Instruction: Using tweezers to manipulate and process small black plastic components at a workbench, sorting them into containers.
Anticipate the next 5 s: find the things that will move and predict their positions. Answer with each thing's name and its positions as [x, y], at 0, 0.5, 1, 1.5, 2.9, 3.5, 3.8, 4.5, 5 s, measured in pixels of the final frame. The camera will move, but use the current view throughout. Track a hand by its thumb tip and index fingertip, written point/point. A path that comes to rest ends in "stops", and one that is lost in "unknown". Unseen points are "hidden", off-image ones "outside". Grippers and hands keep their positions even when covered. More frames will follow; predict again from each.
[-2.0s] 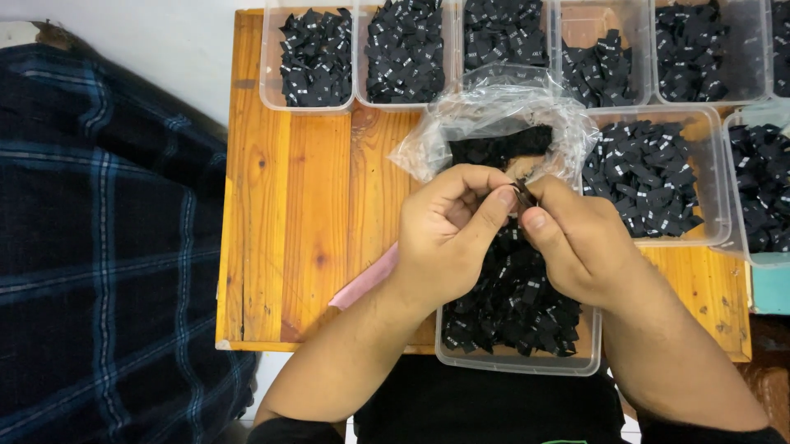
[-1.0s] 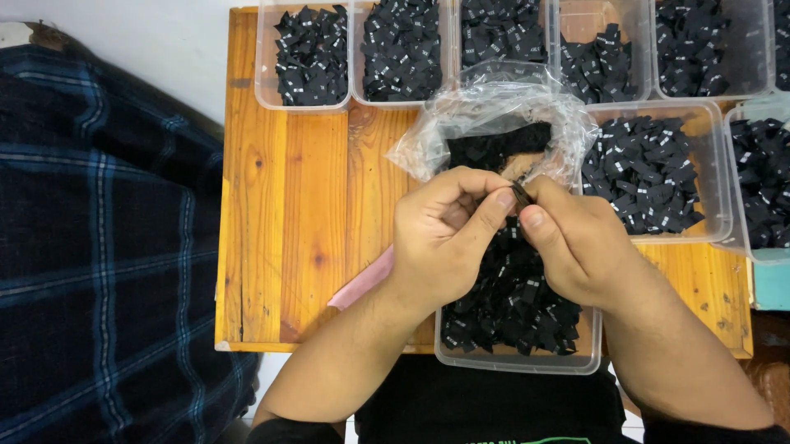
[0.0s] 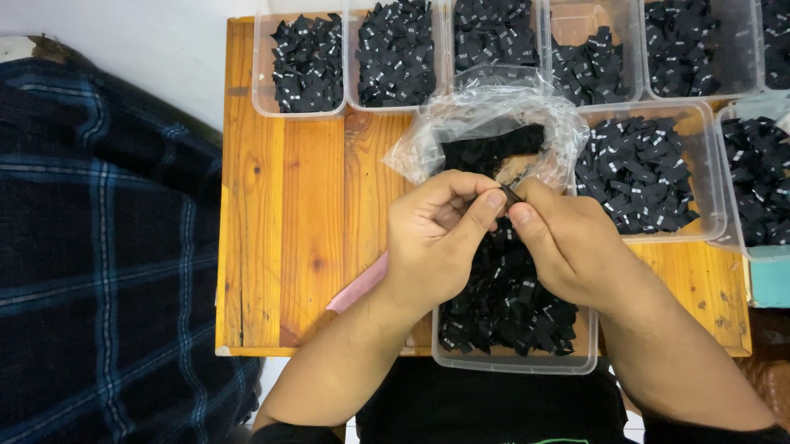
black metal thread snips (tweezers): [515, 199] [519, 197] [518, 201] [516, 200] [518, 201] [576, 193] [573, 196] [588, 179] [594, 198]
small black label with white print: [502, 187] [503, 187] [505, 191] [505, 190] [507, 192] [512, 203] [511, 214] [520, 194] [503, 200]
left hand: [497, 190]/[502, 191] [495, 190]/[500, 188] [501, 192]/[507, 193] [503, 194]/[508, 192] [505, 194]/[511, 196] [520, 210]/[512, 167] [523, 219]/[524, 172] [519, 208]/[516, 195] [504, 198]/[491, 193]
right hand: [523, 205]/[513, 227] [531, 202]/[521, 228] [528, 210]/[515, 223] [526, 210]/[514, 224] [528, 208]/[521, 224] [539, 196]/[533, 188] [535, 208]/[537, 212] [543, 190]/[544, 195] [543, 199]/[538, 189]

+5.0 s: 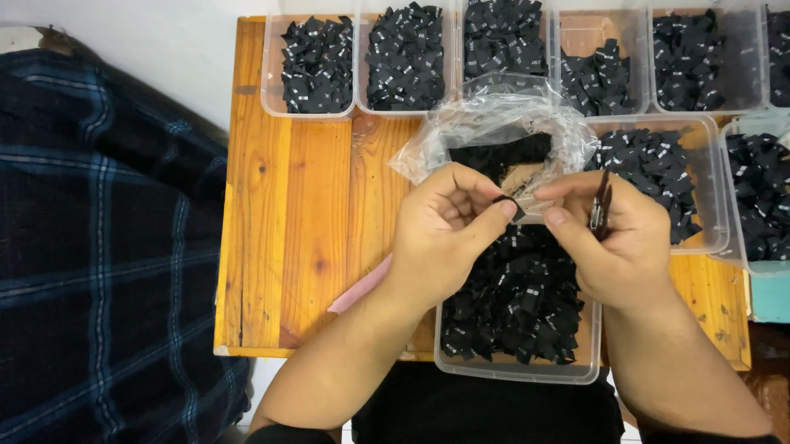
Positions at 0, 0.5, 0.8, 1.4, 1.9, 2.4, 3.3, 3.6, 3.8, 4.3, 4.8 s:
black metal thread snips (tweezers): [601, 207] [599, 205] [592, 208] [583, 215] [587, 208] [611, 167] [605, 173] [602, 173] [595, 179] outside outside
small black label with white print: [511, 206] [509, 197] [508, 192] [506, 188] [509, 192] [543, 203] [534, 199] [530, 195] [528, 200] hidden hidden
left hand: [512, 204]/[499, 199] [514, 202]/[492, 174] [508, 200]/[489, 168] [507, 199]/[491, 166] [508, 203]/[495, 160] [512, 207]/[520, 164] [521, 211]/[524, 188] [517, 206]/[511, 177] [518, 211]/[512, 177] [520, 202]/[531, 190] [470, 206]/[508, 185]
right hand: [549, 207]/[545, 197] [545, 208]/[544, 200] [542, 210]/[540, 195] [533, 217]/[532, 201] [539, 212]/[536, 195] [557, 182]/[566, 189] [548, 188]/[554, 190] [552, 188]/[546, 183] [542, 196]/[548, 196] [778, 90]/[781, 100] outside

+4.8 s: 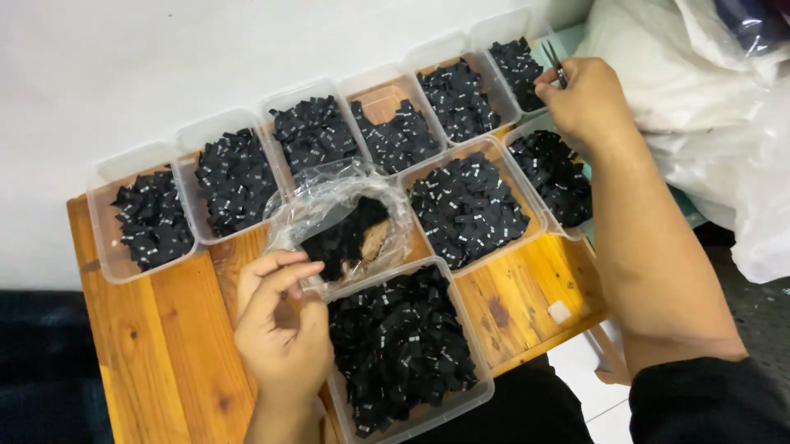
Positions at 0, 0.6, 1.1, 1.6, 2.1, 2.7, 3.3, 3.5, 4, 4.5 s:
black metal thread snips (tweezers): [555, 65] [440, 228] [391, 251] [392, 246] [403, 238] [410, 239] [416, 253] [408, 256] [397, 269] [400, 257]
small black label with white print: hidden hidden hidden hidden hidden hidden [333, 281] [332, 281] [350, 290] [355, 277]
left hand: [306, 292]/[320, 268] [350, 270]/[356, 270] [319, 300]/[328, 300] [315, 308]/[313, 320] [385, 339]/[370, 322] [380, 328]/[375, 332] [339, 292]/[332, 305] [335, 291]/[328, 292] [346, 301]/[336, 313] [345, 290]/[343, 282]
right hand: [542, 87]/[541, 91] [429, 239]/[399, 222] [389, 268]/[388, 240] [398, 258]/[361, 215] [403, 237]/[376, 221] [389, 234]/[381, 223] [387, 258]/[377, 248] [380, 268]/[371, 255] [366, 285]/[363, 282] [371, 268]/[373, 267]

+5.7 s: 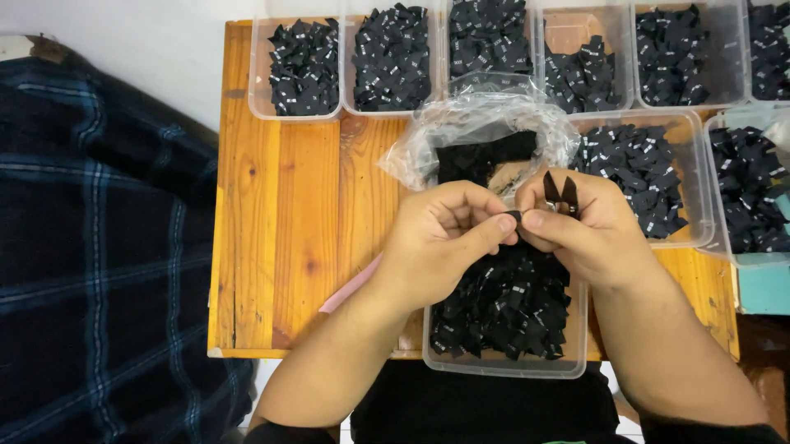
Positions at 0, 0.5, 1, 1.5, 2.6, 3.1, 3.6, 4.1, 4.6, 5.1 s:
black metal thread snips (tweezers): [560, 201] [549, 194] [536, 219] [532, 225] [526, 234] [528, 233] [538, 226] [541, 211] stops
small black label with white print: [513, 217] [503, 202] [495, 209] [494, 210] [494, 223] [494, 223] [490, 204] [490, 196] [500, 212] [504, 218]
left hand: [510, 217]/[512, 211] [497, 204]/[498, 189] [487, 204]/[491, 196] [487, 207]/[491, 206] [490, 216]/[491, 224] [493, 218]/[490, 228] [484, 206]/[486, 202] [483, 203]/[488, 188] [491, 213]/[500, 201] [496, 221]/[504, 209]
right hand: [518, 213]/[517, 218] [555, 203]/[517, 183] [513, 229]/[506, 207] [517, 238]/[508, 212] [509, 250]/[507, 223] [511, 248]/[506, 228] [520, 233]/[507, 219] [523, 214]/[516, 195] [522, 224]/[516, 200] [519, 224]/[517, 202]

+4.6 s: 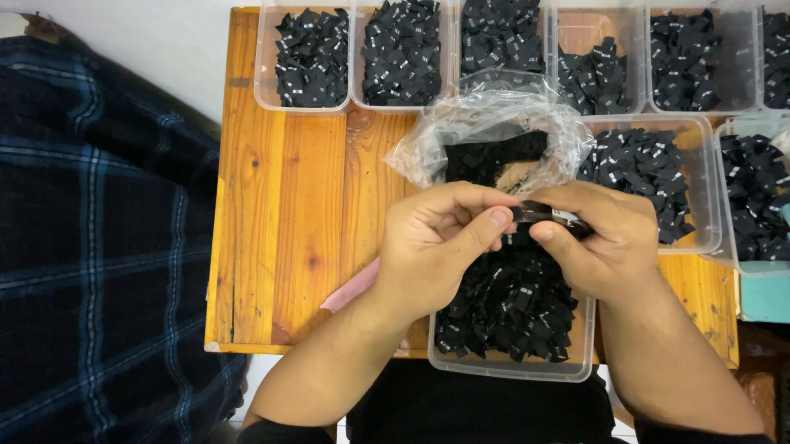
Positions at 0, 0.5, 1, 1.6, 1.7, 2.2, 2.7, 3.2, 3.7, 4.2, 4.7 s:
black metal thread snips (tweezers): [552, 216] [554, 217] [568, 204] [576, 212] [578, 206] [582, 202] [582, 192] [578, 191] [564, 171] [520, 199] [518, 203]
small black label with white print: [515, 213] [518, 220] [513, 209] hidden hidden hidden [510, 192] [520, 199] [498, 182] [488, 183] [491, 187]
left hand: [506, 214]/[515, 202] [510, 222]/[519, 211] [506, 214]/[514, 197] [507, 205]/[511, 201] [512, 208]/[519, 205] [516, 205]/[521, 199] [505, 201]/[497, 181] [517, 210]/[517, 184] [497, 189]/[497, 185] [486, 184]/[490, 181] [494, 194]/[501, 191]
right hand: [535, 226]/[528, 201] [532, 226]/[529, 203] [547, 211]/[546, 178] [532, 218]/[532, 205] [532, 214]/[534, 203] [536, 210]/[533, 200] [534, 200]/[534, 192] [534, 195]/[536, 196] [563, 188]/[534, 187] [525, 204]/[516, 230] [521, 205]/[506, 214]

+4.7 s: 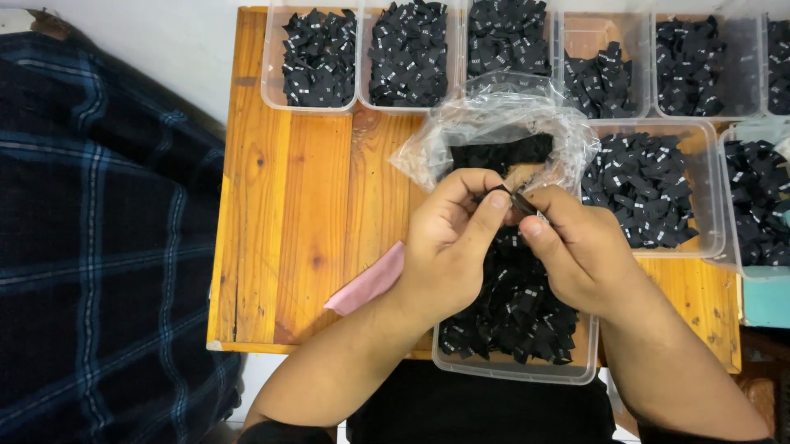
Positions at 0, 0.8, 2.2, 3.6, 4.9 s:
small black label with white print: [500, 189] [507, 193] [514, 196] stops
right hand: [529, 207]/[512, 215] [533, 210]/[519, 225] [532, 216]/[521, 236] [538, 216]/[524, 240] [531, 211]/[520, 233]

